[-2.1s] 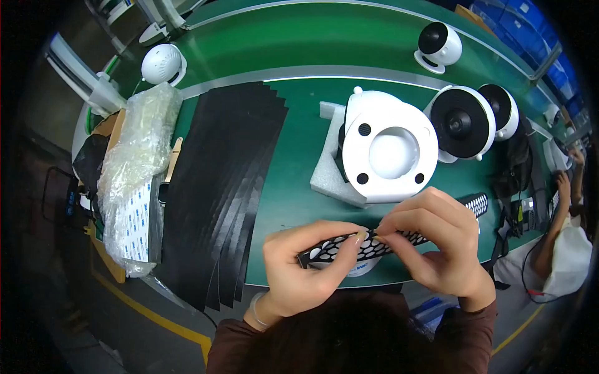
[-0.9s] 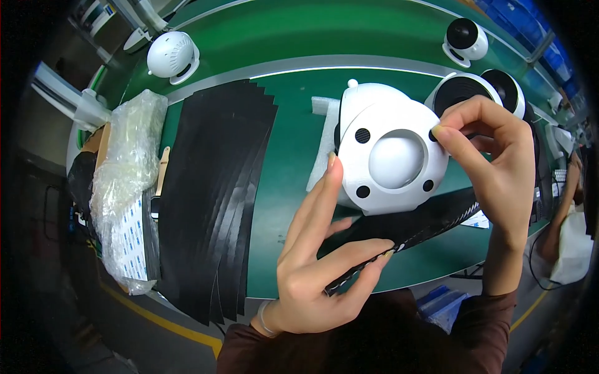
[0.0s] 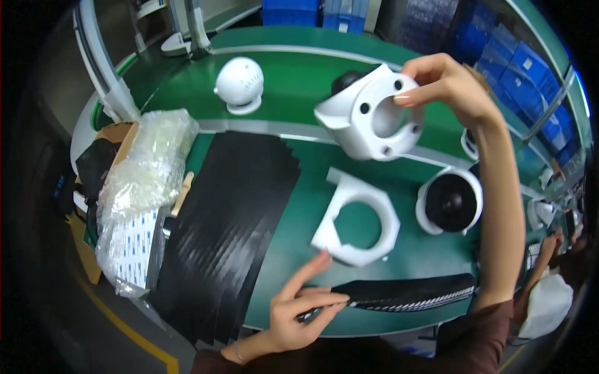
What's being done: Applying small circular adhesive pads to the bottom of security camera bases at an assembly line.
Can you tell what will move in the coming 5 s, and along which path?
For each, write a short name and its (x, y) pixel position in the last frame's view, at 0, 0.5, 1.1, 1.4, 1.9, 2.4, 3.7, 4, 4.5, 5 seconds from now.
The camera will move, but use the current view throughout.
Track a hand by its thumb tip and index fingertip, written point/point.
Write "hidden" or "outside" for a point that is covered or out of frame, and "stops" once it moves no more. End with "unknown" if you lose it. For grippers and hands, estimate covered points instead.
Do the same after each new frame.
white round camera with ring base: (373, 112) (369, 95) (409, 102) stops
white round camera with ring base: (240, 84) (240, 84) (271, 80) (301, 89) (373, 217) (378, 227) stops
black strip of adhesive pads: (393, 295) (385, 293) (447, 283) (376, 293) (384, 291) (377, 300) (371, 308) (373, 307) (369, 311) (368, 309)
left hand: (338, 302)/(345, 293) (342, 314)/(346, 306) (343, 315)/(346, 308) (338, 306)/(342, 293) (337, 290)/(341, 283) (336, 296)/(343, 288) (338, 307)/(338, 298) (340, 312)/(341, 304) (345, 309)/(341, 303) (337, 307)/(333, 303)
right hand: (397, 104)/(396, 98) (386, 125)/(378, 124) (265, 114)/(279, 61) (306, 73)/(326, 65) (379, 189)/(381, 172) (373, 300)/(372, 289) (373, 302)/(381, 297) (376, 304)/(381, 300) (376, 305)/(381, 302) (373, 304)/(375, 300)

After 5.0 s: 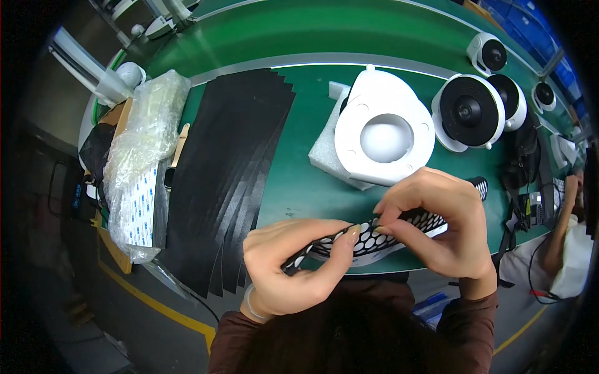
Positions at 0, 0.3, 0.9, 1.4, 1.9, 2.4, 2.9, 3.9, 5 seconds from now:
black strip of adhesive pads: (386, 235) (395, 214) (399, 212) (398, 212) (384, 222) (383, 220) (382, 222) (384, 211) (381, 217)
small black round pad: hidden (458, 141) (427, 137) (429, 137) (435, 137) stops
small black round pad: hidden hidden hidden hidden hidden hidden hidden (382, 118) (392, 133)
left hand: (347, 233)/(341, 227) (335, 220)/(340, 210) (365, 235)/(371, 220) (365, 234)/(368, 220) (338, 229)/(343, 216) (333, 225)/(338, 212) (334, 226)/(339, 213) (361, 232)/(369, 216) (348, 236)/(357, 216)
right hand: (391, 229)/(393, 222) (466, 135)/(462, 132) (438, 133)/(437, 132) (439, 128)/(457, 107) (391, 228)/(391, 214) (391, 219)/(392, 209) (389, 217)/(391, 209) (391, 113)/(394, 107) (392, 89)/(395, 52)

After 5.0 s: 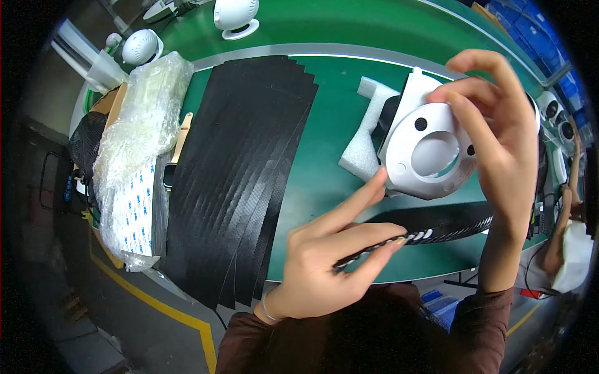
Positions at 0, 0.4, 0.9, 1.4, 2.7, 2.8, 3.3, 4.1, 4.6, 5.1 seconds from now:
white round camera with ring base: (426, 136) (428, 136) (428, 136) (428, 136) (439, 138) (438, 138) (433, 141) (436, 148) stops
black strip of adhesive pads: (421, 229) (411, 236) (421, 246) (428, 248) (421, 238) (421, 238) (423, 235) (427, 262) (430, 259) (436, 242)
small black round pad: hidden hidden hidden hidden (417, 188) (417, 189) (400, 193) stops
small black round pad: hidden hidden hidden hidden hidden hidden hidden hidden (430, 252) (460, 197)
left hand: (386, 247)/(398, 228) (366, 236)/(373, 223) (390, 240)/(396, 235) (402, 238)/(403, 238) (404, 228)/(398, 189) (404, 228)/(399, 189) (399, 227)/(399, 192) (399, 254)/(405, 255) (401, 251)/(408, 252) (396, 250)/(396, 247)
right hand: (448, 100)/(452, 60) (425, 236)/(428, 218) (422, 240)/(424, 234) (428, 244)/(436, 237) (429, 190)/(438, 186) (429, 190)/(438, 186) (440, 182)/(462, 156) (430, 256)/(436, 249) (434, 252)/(440, 245) (459, 197)/(461, 192)

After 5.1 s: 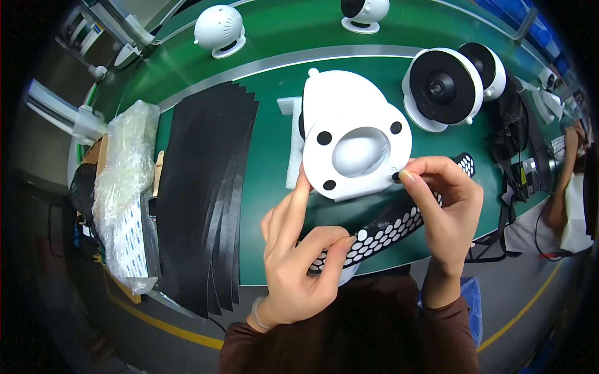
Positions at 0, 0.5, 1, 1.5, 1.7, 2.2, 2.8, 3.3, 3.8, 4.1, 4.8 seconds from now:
white round camera with ring base: (356, 135) (353, 134) (352, 133) (346, 135) (357, 135) (371, 147) outside (280, 6) outside stops
white round camera with ring base: (220, 30) (220, 30) (220, 30) (220, 30) (220, 30) (220, 30) (220, 30) (220, 30) outside outside (297, 79)
black strip of adhesive pads: (388, 229) (387, 230) (388, 232) (382, 229) (385, 229) (391, 233) (368, 228) (364, 238) (374, 233) (373, 221) (371, 217)
left hand: (344, 243)/(342, 241) (340, 241)/(339, 239) (343, 243)/(338, 240) (332, 239)/(329, 238) (336, 240)/(335, 241) (343, 239)/(341, 235) (318, 238)/(315, 237) (327, 250)/(324, 247) (323, 247)/(319, 246) (321, 227)/(318, 228) (321, 216)/(317, 221)
right hand: (403, 176)/(405, 170) (400, 175)/(402, 170) (396, 174)/(411, 166) (405, 150)/(406, 108) (391, 179)/(396, 161) (403, 191)/(387, 106) (263, 32)/(262, 26) (321, 47)/(313, 45) (353, 1)/outside outside (309, 54)/(310, 38)

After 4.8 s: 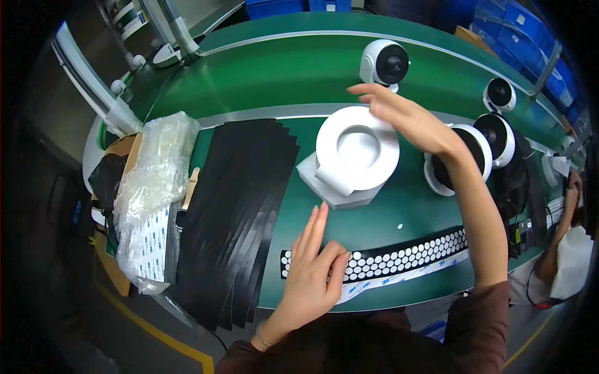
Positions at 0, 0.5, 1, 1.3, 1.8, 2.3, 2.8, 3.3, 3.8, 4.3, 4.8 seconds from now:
white round camera with ring base: (356, 151) (359, 177) (365, 170) stops
black strip of adhesive pads: (384, 263) (378, 256) (377, 265) (374, 267) (374, 278) (377, 270) (378, 284) (382, 270) (381, 269) (384, 275) (385, 277)
left hand: (343, 256)/(339, 260) (344, 244)/(334, 246) (330, 259)/(329, 262) (348, 263)/(341, 253) (350, 275)/(346, 271) (348, 270)/(351, 267) (350, 281)/(356, 274) (356, 270)/(358, 264) (360, 268)/(364, 265) (360, 270)/(365, 271) (359, 271)/(365, 272)
right hand: (360, 121)/(357, 99) (381, 199)/(334, 128) (404, 247)/(400, 233) (399, 260)/(402, 252) (413, 281)/(399, 264) (404, 282)/(397, 257) (398, 283)/(398, 271) (396, 270)/(391, 250) (386, 268)/(385, 259) (393, 268)/(395, 259) (395, 264)/(396, 257)

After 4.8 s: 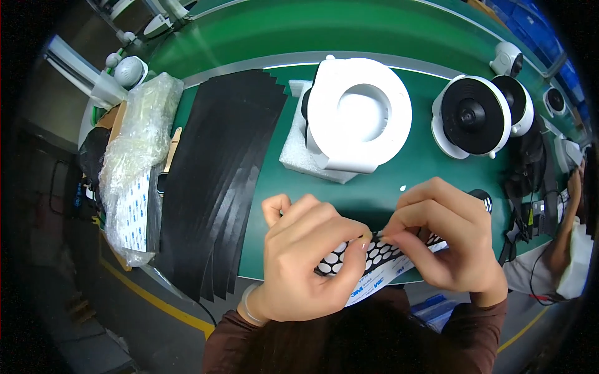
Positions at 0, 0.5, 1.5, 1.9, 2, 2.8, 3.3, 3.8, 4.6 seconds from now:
black strip of adhesive pads: (382, 252) (383, 225) (372, 227) (355, 234) (354, 227) (367, 236) (370, 235) (372, 239) (371, 224)
small black round pad: hidden hidden hidden hidden hidden hidden hidden (376, 228) (393, 153)
left hand: (350, 242)/(356, 245) (352, 227)/(352, 220) (351, 233)/(346, 227) (318, 243)/(323, 234) (327, 232)/(331, 222) (350, 226)/(354, 224) (353, 227)/(356, 224) (355, 230)/(359, 229) (349, 227)/(348, 221)
right hand: (395, 237)/(397, 228) (356, 129)/(357, 125) (358, 122)/(362, 106) (385, 229)/(382, 205) (390, 226)/(387, 209) (387, 230)/(389, 216) (391, 233)/(394, 215) (396, 232)/(396, 218) (401, 150)/(399, 144)

